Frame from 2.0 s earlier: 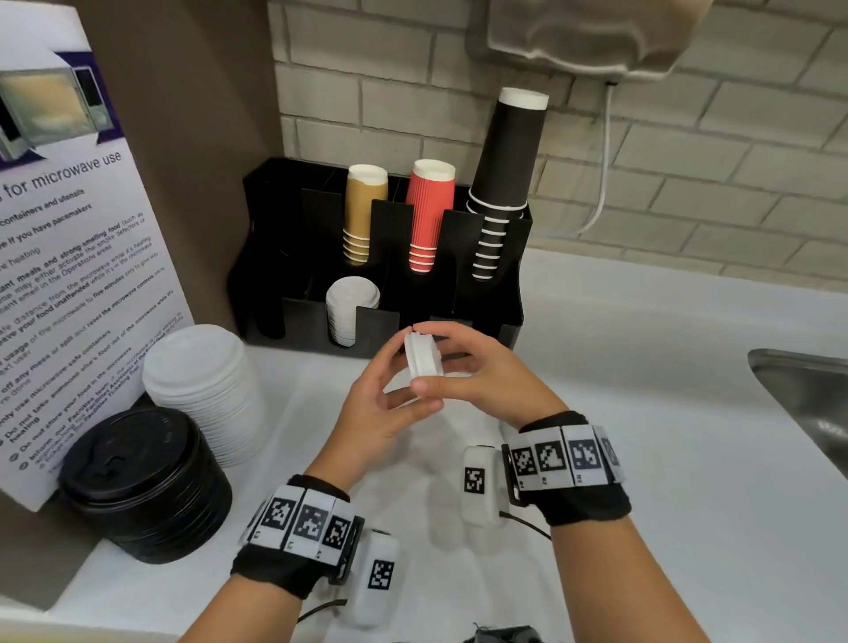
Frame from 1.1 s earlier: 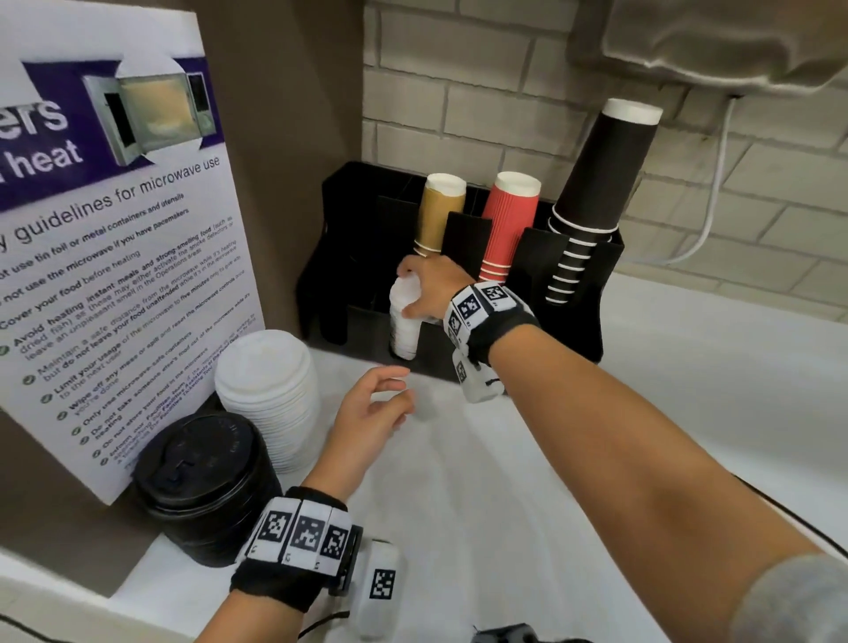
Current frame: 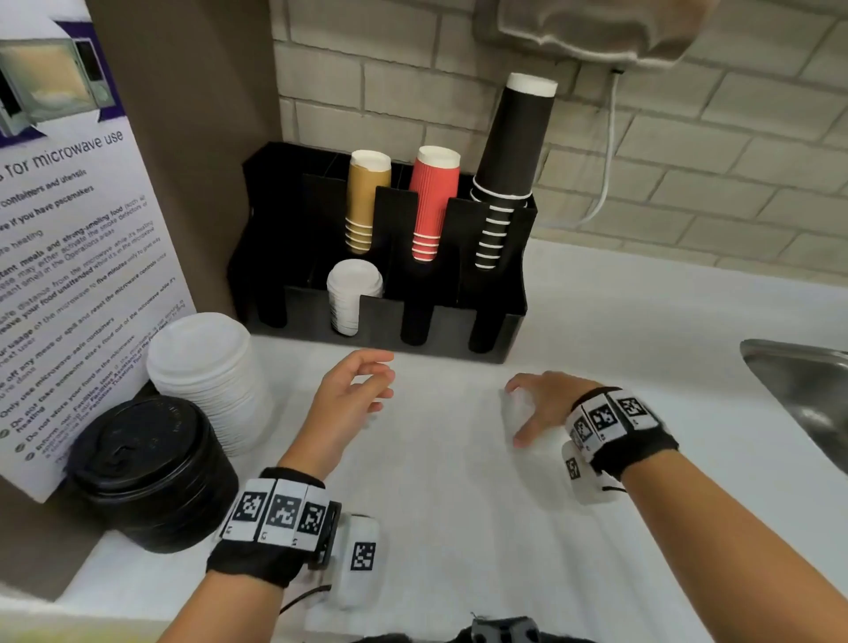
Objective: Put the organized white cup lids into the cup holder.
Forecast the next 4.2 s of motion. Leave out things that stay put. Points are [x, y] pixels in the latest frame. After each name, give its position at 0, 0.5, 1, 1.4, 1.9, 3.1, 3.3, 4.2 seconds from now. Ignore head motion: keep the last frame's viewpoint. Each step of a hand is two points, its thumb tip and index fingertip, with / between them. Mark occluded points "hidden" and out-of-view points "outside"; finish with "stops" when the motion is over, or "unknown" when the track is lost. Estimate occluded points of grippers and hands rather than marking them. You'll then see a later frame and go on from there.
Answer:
small stack of white lids: [521, 410] [532, 400] [419, 342] [379, 321] [378, 316] [333, 272] [333, 275] [354, 272]
left hand: [387, 371]/[393, 357] [385, 375]/[391, 361] [439, 387]/[405, 310] [408, 361]/[364, 300] [408, 355]/[365, 294] [357, 359]/[364, 346] [355, 358]/[361, 347] [401, 378]/[410, 367]
right hand: [515, 447]/[507, 393] [525, 427]/[515, 380] [403, 366]/[391, 313] [368, 349]/[358, 287] [371, 336]/[354, 285] [350, 291]/[347, 277] [341, 297]/[345, 278] [531, 462]/[517, 405]

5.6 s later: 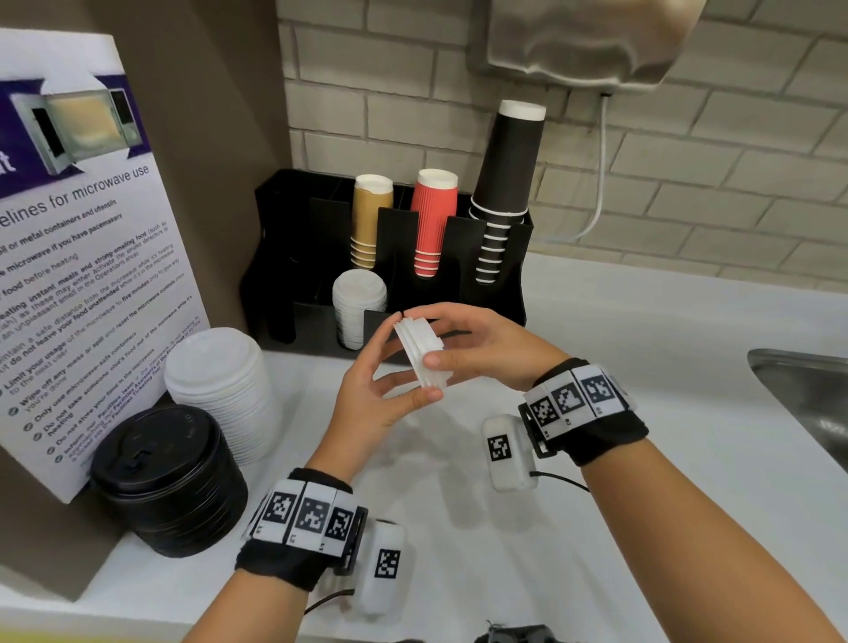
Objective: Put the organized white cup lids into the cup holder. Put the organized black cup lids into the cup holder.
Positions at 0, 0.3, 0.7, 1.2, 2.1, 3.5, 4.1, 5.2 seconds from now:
small stack of white lids: [423, 351] [410, 346] [375, 294] [348, 280] [346, 278] [348, 280] hidden hidden
single white lid: hidden hidden [507, 435] [507, 435] [507, 435] [370, 263] [350, 277] [359, 272]
tall stack of black lids: [170, 479] [170, 479] [170, 479] [170, 479] [170, 479] [170, 479] [170, 479] [195, 476]
left hand: [442, 392]/[406, 314] [433, 384]/[391, 310] [390, 348]/[346, 301] [368, 360]/[374, 350] [364, 364]/[370, 353] [367, 381]/[374, 371] [369, 380]/[377, 370] [219, 480]/[177, 401]
right hand: [420, 360]/[405, 316] [406, 358]/[395, 315] [365, 312]/[362, 270] [361, 296]/[333, 263] [339, 306]/[351, 241] [362, 285]/[362, 239] [350, 294]/[345, 256] [226, 550]/[227, 478]

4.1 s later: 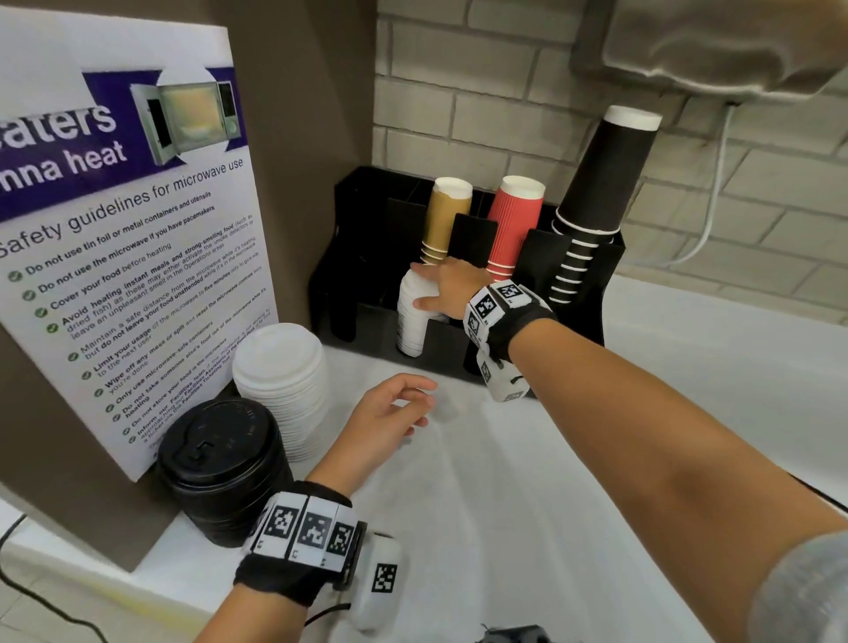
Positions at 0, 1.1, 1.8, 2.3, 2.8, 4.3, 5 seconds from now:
tall stack of black lids: [223, 468] [249, 477] [400, 450] [406, 402] [398, 401] stops
small bunch of black lids: hidden hidden hidden hidden [400, 346] [494, 265] hidden
left hand: [429, 396]/[439, 388] [273, 483]/[242, 393] [390, 473]/[419, 386] [403, 403]/[421, 336] [368, 326]/[391, 314] [400, 318]/[374, 274] [394, 348]/[396, 325]
right hand: [416, 300]/[415, 261] [272, 554]/[279, 475] [392, 479]/[406, 414] [408, 405]/[426, 346] [397, 379]/[393, 315] [480, 288]/[493, 234] [478, 364]/[478, 335]

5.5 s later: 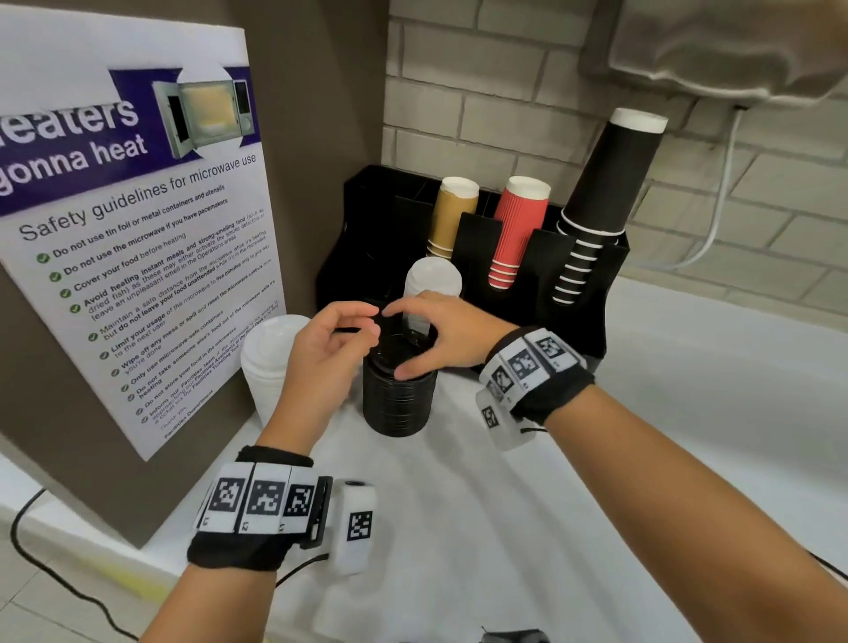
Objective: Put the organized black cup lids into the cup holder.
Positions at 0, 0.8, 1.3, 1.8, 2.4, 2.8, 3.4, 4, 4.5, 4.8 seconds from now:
small bunch of black lids: [396, 345] [396, 309] [413, 307] [504, 282] hidden hidden hidden hidden hidden hidden
small bunch of black lids: hidden hidden hidden hidden hidden hidden [394, 361] [419, 282] [420, 311] [431, 313]
left hand: [372, 329]/[378, 311] [408, 345]/[367, 276] [432, 347]/[389, 269] [369, 322]/[367, 298] [371, 335]/[379, 316] [368, 328]/[376, 311] [383, 323]/[390, 304] [418, 329]/[373, 255] [435, 356]/[400, 272] [448, 362]/[412, 274]
right hand: [396, 370]/[384, 317] [394, 328]/[383, 270] [414, 325]/[399, 261] [489, 302]/[503, 253] [478, 364]/[481, 322] [482, 363]/[489, 343] [393, 402]/[382, 336] [415, 300]/[421, 242] [421, 335]/[416, 266] [439, 335]/[435, 268]

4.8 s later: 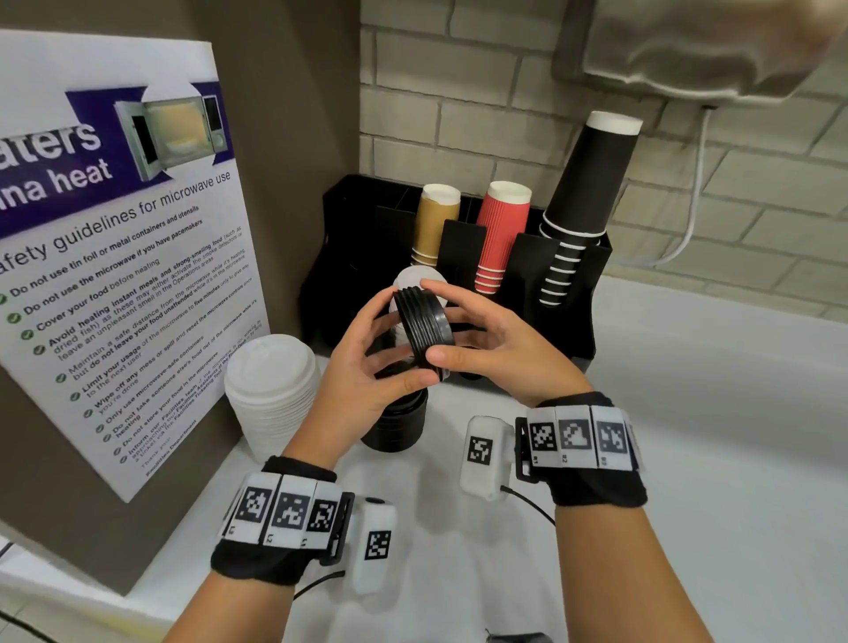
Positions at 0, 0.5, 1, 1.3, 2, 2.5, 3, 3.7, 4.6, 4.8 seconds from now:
small bunch of black lids: [424, 330] [439, 337] [484, 279] [473, 313] [474, 328] [475, 343] [475, 343] hidden hidden hidden
small bunch of black lids: hidden hidden hidden hidden hidden [382, 385] [387, 365] [408, 348] [490, 288] [476, 312]
left hand: [442, 377]/[400, 287] [447, 379]/[421, 294] [413, 351]/[389, 296] [379, 345]/[379, 318] [374, 350]/[376, 327] [366, 354]/[371, 332] [367, 354]/[370, 332] [426, 379]/[385, 306] [398, 364]/[394, 331] [392, 361]/[393, 333]
right hand: [433, 350]/[424, 281] [445, 368]/[439, 287] [468, 296]/[485, 243] [473, 338]/[465, 291] [474, 374]/[467, 322] [374, 430]/[364, 360] [379, 399]/[371, 337] [407, 357]/[397, 310] [474, 307]/[485, 261] [473, 337]/[465, 288]

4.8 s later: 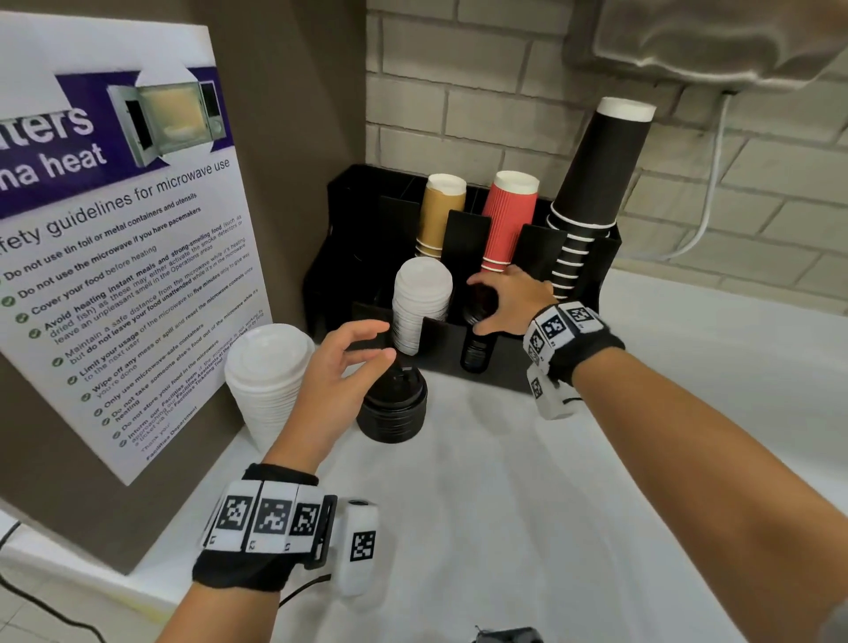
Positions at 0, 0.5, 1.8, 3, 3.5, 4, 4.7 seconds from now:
small bunch of black lids: hidden hidden [394, 332] [481, 299] [475, 324] [472, 318] [484, 321]
left hand: [391, 352]/[392, 324] [384, 350]/[385, 325] [393, 355]/[361, 297] [376, 353]/[385, 337] [374, 355]/[384, 339] [370, 351]/[381, 337] [365, 357]/[373, 344]
right hand: [476, 330]/[469, 280] [469, 356]/[477, 308] [389, 350]/[398, 294] [475, 328]/[481, 277] [469, 353]/[481, 308] [463, 333]/[471, 297] [375, 422]/[375, 351]

